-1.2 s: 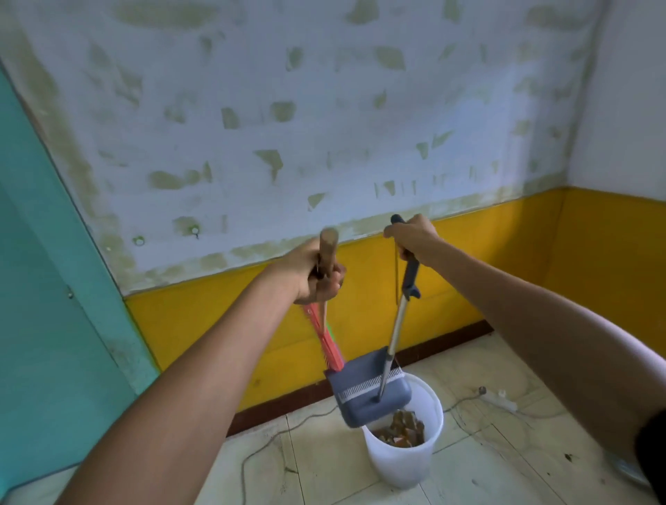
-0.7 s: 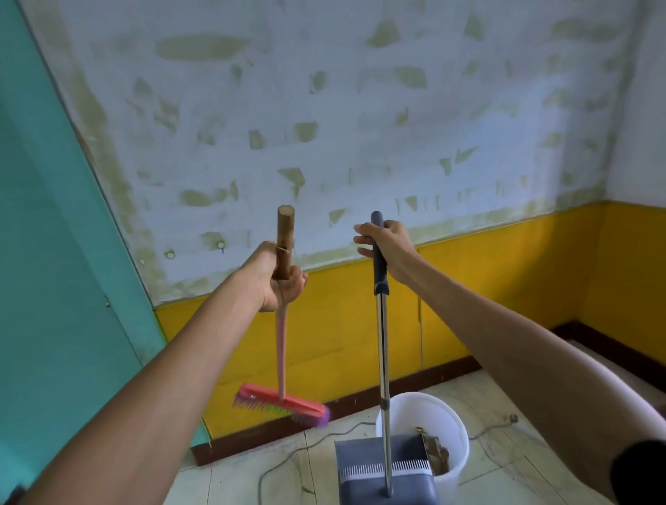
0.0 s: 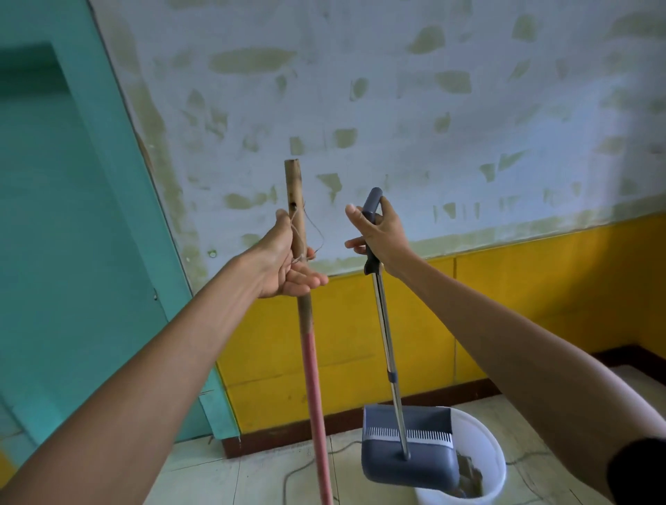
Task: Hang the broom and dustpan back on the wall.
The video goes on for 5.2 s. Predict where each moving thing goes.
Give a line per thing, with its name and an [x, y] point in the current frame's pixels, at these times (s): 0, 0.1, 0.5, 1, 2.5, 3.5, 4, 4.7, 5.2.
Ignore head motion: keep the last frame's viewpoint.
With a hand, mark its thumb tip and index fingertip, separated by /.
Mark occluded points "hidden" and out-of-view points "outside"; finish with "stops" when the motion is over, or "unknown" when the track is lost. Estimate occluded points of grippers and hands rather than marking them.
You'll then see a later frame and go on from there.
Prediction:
broom with pink wooden handle: [308, 349] [319, 341] [336, 318] [301, 314] [286, 297] [261, 288] [250, 298] [262, 306] [274, 291]
gray long-handled dustpan: [391, 370] [385, 371] [346, 370] [305, 398] [283, 382] [262, 368] [249, 383] [260, 360] [269, 302]
left hand: [288, 206]/[315, 261] [290, 189]/[322, 246] [295, 138]/[344, 201] [296, 131]/[303, 198] [295, 241]/[288, 254] [277, 268]/[263, 283] [263, 290]/[252, 302] [289, 323]/[266, 318] [231, 211]/[237, 209]
right hand: [346, 205]/[363, 198] [338, 203]/[361, 189] [333, 181]/[304, 203] [284, 217]/[274, 206] [238, 146]/[244, 134] [238, 163]/[235, 167] [273, 155]/[263, 155] [243, 158]/[238, 160] [234, 194]/[231, 198]

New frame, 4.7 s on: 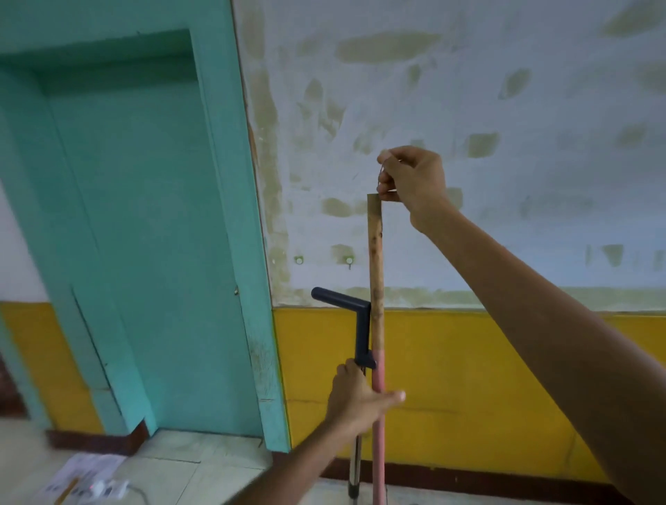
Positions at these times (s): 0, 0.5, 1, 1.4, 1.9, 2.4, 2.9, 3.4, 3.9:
broom with pink wooden handle: [378, 370] [391, 346] [369, 334] [342, 344] [328, 338] [345, 317] [355, 308] [347, 307] [346, 309]
gray long-handled dustpan: [358, 437] [382, 361] [357, 345] [329, 357] [317, 355] [339, 327] [351, 317] [344, 320] [341, 327]
left hand: [405, 397]/[368, 373] [349, 227]/[357, 226] [358, 234]/[356, 240] [344, 249]/[341, 254] [329, 264]/[329, 270] [333, 267]/[334, 273] [338, 268]/[339, 273] [342, 275]/[345, 278] [348, 277]/[349, 281]
right hand: [388, 162]/[381, 164] [358, 207]/[352, 212] [359, 217]/[356, 221] [347, 238]/[344, 243] [348, 260]/[334, 261] [347, 265]/[342, 263] [351, 263]/[349, 260] [359, 272]/[358, 270] [353, 276]/[354, 276]

